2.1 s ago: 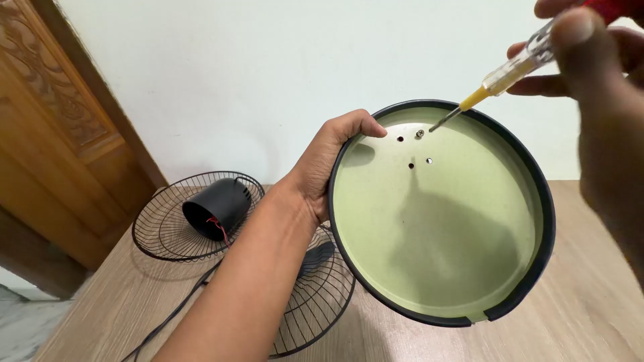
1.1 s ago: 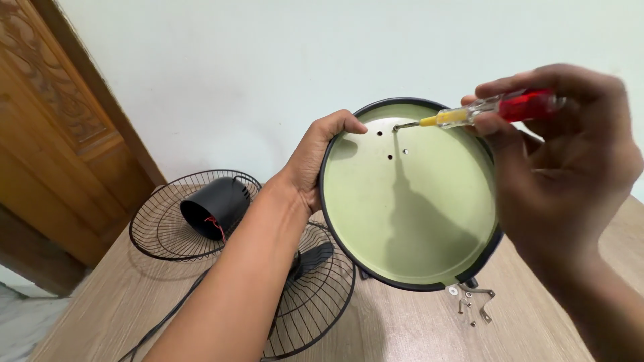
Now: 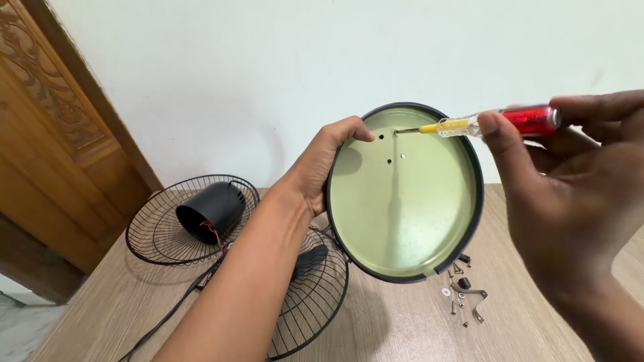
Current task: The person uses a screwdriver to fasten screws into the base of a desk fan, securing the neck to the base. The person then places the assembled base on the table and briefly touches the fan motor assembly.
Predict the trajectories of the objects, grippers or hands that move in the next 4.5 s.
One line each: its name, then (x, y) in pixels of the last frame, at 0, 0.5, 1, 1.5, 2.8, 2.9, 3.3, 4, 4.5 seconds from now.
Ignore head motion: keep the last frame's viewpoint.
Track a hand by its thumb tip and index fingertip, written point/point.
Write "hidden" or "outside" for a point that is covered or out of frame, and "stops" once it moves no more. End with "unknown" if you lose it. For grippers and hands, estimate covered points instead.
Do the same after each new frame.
round green fan base with black rim: (404, 192) (375, 194) (373, 214) (379, 222) (394, 226) (397, 226) (405, 227) (401, 232) (402, 233)
red and yellow screwdriver: (473, 125) (445, 172) (440, 188) (439, 201) (492, 161) (488, 167) (482, 180) (480, 197) (479, 195)
curved black fan neck: hidden (314, 110) (316, 119) (316, 120) (321, 140) (330, 139) (349, 142) (361, 141) (365, 145)
small silver screw: (395, 133) (387, 144) (387, 167) (389, 175) (389, 171) (392, 170) (400, 167) (409, 175) (406, 175)
left hand: (367, 131)/(380, 150) (369, 146)/(379, 136) (366, 172)/(379, 159) (368, 176)/(382, 168) (368, 166)/(380, 163) (369, 163)/(381, 161) (358, 147)/(373, 171) (359, 186)/(387, 173) (360, 183)/(384, 173)
right hand: (497, 127)/(558, 109) (451, 183)/(439, 159) (425, 195)/(426, 182) (416, 208)/(425, 194) (437, 173)/(465, 160) (436, 170)/(454, 169) (446, 170)/(444, 178) (456, 184)/(451, 195) (451, 184)/(445, 191)

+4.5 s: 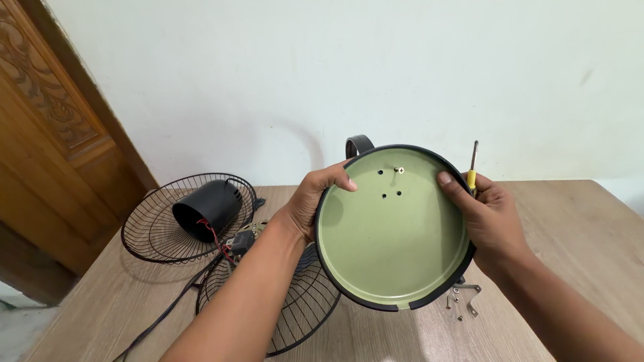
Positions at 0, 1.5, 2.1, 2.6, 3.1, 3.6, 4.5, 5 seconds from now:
round green fan base with black rim: (395, 227) (394, 222) (386, 233) (374, 238) (368, 240) (365, 239) (353, 247) (351, 245)
red and yellow screwdriver: (471, 189) (450, 188) (446, 199) (446, 217) (444, 227) (440, 225) (428, 242) (418, 223)
curved black fan neck: (358, 141) (352, 137) (347, 138) (335, 138) (329, 139) (328, 139) (323, 139) (317, 142)
small silver screw: (399, 170) (395, 164) (396, 180) (389, 189) (386, 194) (384, 193) (376, 205) (372, 202)
left hand: (353, 179)/(378, 168) (351, 175)/(375, 164) (357, 187)/(368, 166) (355, 197)/(377, 184) (354, 201)/(374, 188) (349, 200)/(371, 186) (343, 211)/(364, 199) (342, 208)/(363, 197)
right hand: (443, 179)/(438, 186) (447, 191)/(435, 180) (450, 214)/(431, 196) (434, 201)/(424, 202) (425, 197)/(414, 207) (425, 206)/(415, 213) (416, 218)/(405, 232) (417, 233)/(412, 220)

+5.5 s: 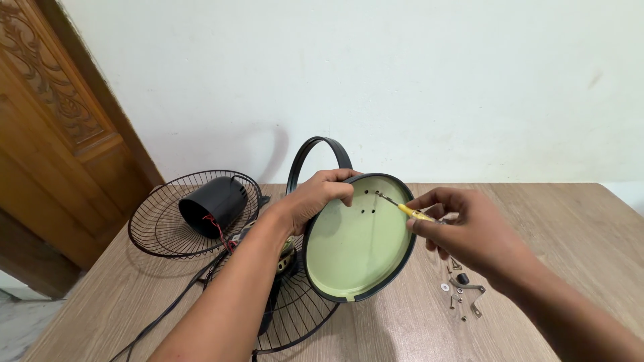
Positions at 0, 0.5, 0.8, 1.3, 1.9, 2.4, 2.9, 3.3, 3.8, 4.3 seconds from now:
round green fan base with black rim: (359, 237) (359, 236) (357, 237) (358, 233) (363, 225) (376, 205) (377, 216) (366, 221) (375, 216) (376, 217)
red and yellow screwdriver: (424, 218) (419, 204) (418, 209) (418, 207) (418, 197) (424, 171) (429, 172) (422, 193) (422, 183) (418, 177)
curved black fan neck: (322, 140) (324, 141) (322, 141) (322, 137) (324, 137) (322, 134) (327, 128) (321, 125) (326, 125) (329, 135)
small silver screw: (378, 193) (376, 191) (375, 192) (372, 185) (375, 177) (375, 151) (385, 164) (377, 172) (377, 167) (377, 166)
left hand: (349, 201)/(370, 187) (347, 199)/(366, 181) (345, 200)/(363, 184) (344, 194)/(363, 179) (349, 179)/(363, 173) (344, 151)/(353, 150) (356, 170)/(371, 162) (348, 184)/(367, 167) (347, 188)/(367, 160) (345, 179)/(359, 153)
right hand: (413, 225)/(416, 217) (416, 213)/(414, 199) (407, 217)/(407, 198) (404, 216)/(404, 197) (404, 204)/(408, 188) (412, 181)/(414, 165) (437, 181)/(434, 178) (411, 182)/(412, 200) (410, 189)/(414, 184) (407, 183)/(407, 175)

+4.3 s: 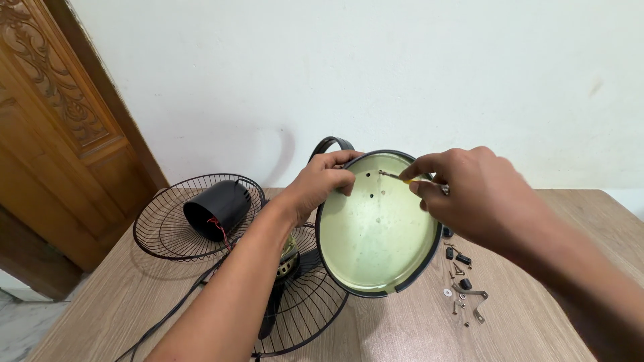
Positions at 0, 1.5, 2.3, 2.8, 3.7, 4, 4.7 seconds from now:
round green fan base with black rim: (379, 223) (401, 215) (409, 221) (410, 220) (405, 211) (391, 206) (380, 215)
red and yellow screwdriver: (423, 184) (474, 173) (487, 173) (488, 173) (515, 137) (453, 164) (442, 170)
curved black fan neck: (334, 141) (365, 131) hidden hidden hidden hidden (326, 137)
small silver screw: (381, 172) (395, 155) (404, 151) (405, 150) (398, 145) (388, 145) (387, 161)
left hand: (349, 184)/(364, 159) (362, 131)/(373, 150) (359, 160)/(372, 161) (334, 121)/(369, 164) (346, 132)/(368, 160) (345, 130)/(363, 154) (355, 144)/(364, 168)
right hand: (411, 190)/(411, 182) (433, 170)/(438, 171) (447, 171)/(447, 172) (447, 169)/(451, 172) (495, 144)/(518, 114) (455, 172)/(452, 150) (445, 182)/(443, 163)

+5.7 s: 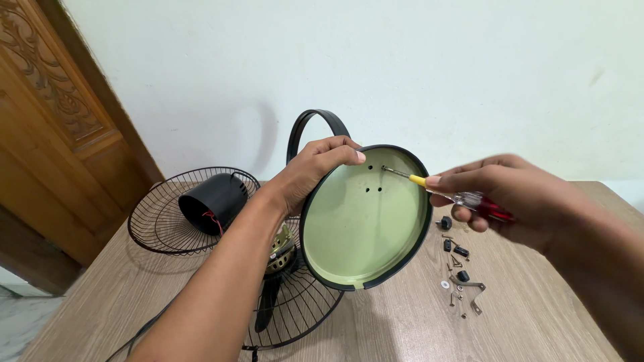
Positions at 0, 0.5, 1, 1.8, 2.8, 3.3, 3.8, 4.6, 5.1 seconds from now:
round green fan base with black rim: (366, 217) (361, 215) (361, 217) (357, 219) (357, 217) (356, 217) (349, 222) (354, 221) (355, 221)
red and yellow screwdriver: (447, 194) (429, 188) (426, 200) (422, 194) (428, 207) (429, 208) (419, 202) (411, 199) (412, 205)
curved black fan neck: (316, 114) (310, 111) (312, 110) (308, 106) (309, 103) (311, 99) stops
small silver screw: (383, 168) (380, 168) (379, 169) (377, 174) (377, 173) (376, 174) (374, 184) (370, 181) (369, 178)
left hand: (361, 157)/(364, 163) (361, 157)/(361, 165) (359, 159)/(362, 165) (359, 165)/(362, 169) (359, 166)/(363, 169) (357, 170)/(362, 169) (355, 182)/(362, 177) (357, 183)/(362, 174) (354, 177)/(359, 172)
right hand: (436, 178)/(428, 191) (412, 199)/(414, 187) (403, 202)/(408, 190) (409, 204)/(413, 196) (414, 181)/(405, 193) (412, 184)/(402, 198) (405, 207)/(403, 194) (395, 203)/(391, 188) (399, 211)/(401, 201)

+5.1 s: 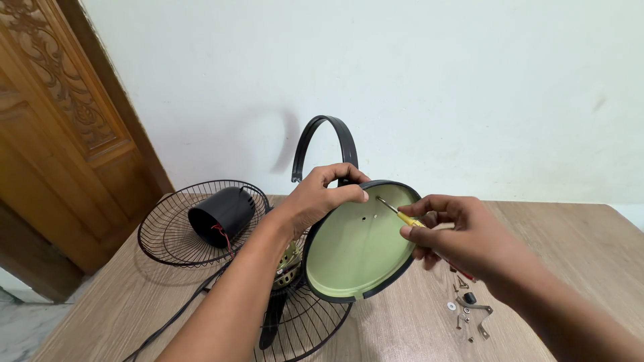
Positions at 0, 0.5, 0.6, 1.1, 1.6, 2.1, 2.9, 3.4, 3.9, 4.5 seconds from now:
round green fan base with black rim: (363, 241) (366, 238) (365, 239) (362, 244) (371, 243) (390, 240) (380, 233) (375, 231) (373, 241) (372, 237)
red and yellow screwdriver: (420, 226) (421, 230) (418, 234) (420, 242) (436, 213) (460, 187) (459, 186) (487, 200) (486, 303) (464, 281)
curved black fan neck: (326, 119) (320, 119) (320, 120) (320, 123) (330, 136) (348, 153) (343, 154) (338, 155) stops
small silver screw: (377, 198) (377, 198) (376, 197) (375, 203) (378, 194) (385, 185) (383, 174) (379, 176) (381, 188) (379, 184)
left hand: (363, 198)/(368, 192) (364, 202)/(367, 194) (365, 200)/(366, 192) (366, 208)/(369, 198) (363, 191)/(368, 186) (358, 171)/(368, 181) (336, 163)/(362, 183) (332, 173)/(346, 190) (335, 185)/(354, 186) (333, 183)/(353, 184)
right hand: (407, 232)/(408, 222) (414, 214)/(398, 215) (411, 220)/(414, 229) (411, 219)/(405, 238) (406, 224)/(422, 233) (421, 182)/(428, 187) (421, 178)/(427, 183) (467, 191)/(455, 200) (474, 318)/(476, 308) (457, 294)/(458, 290)

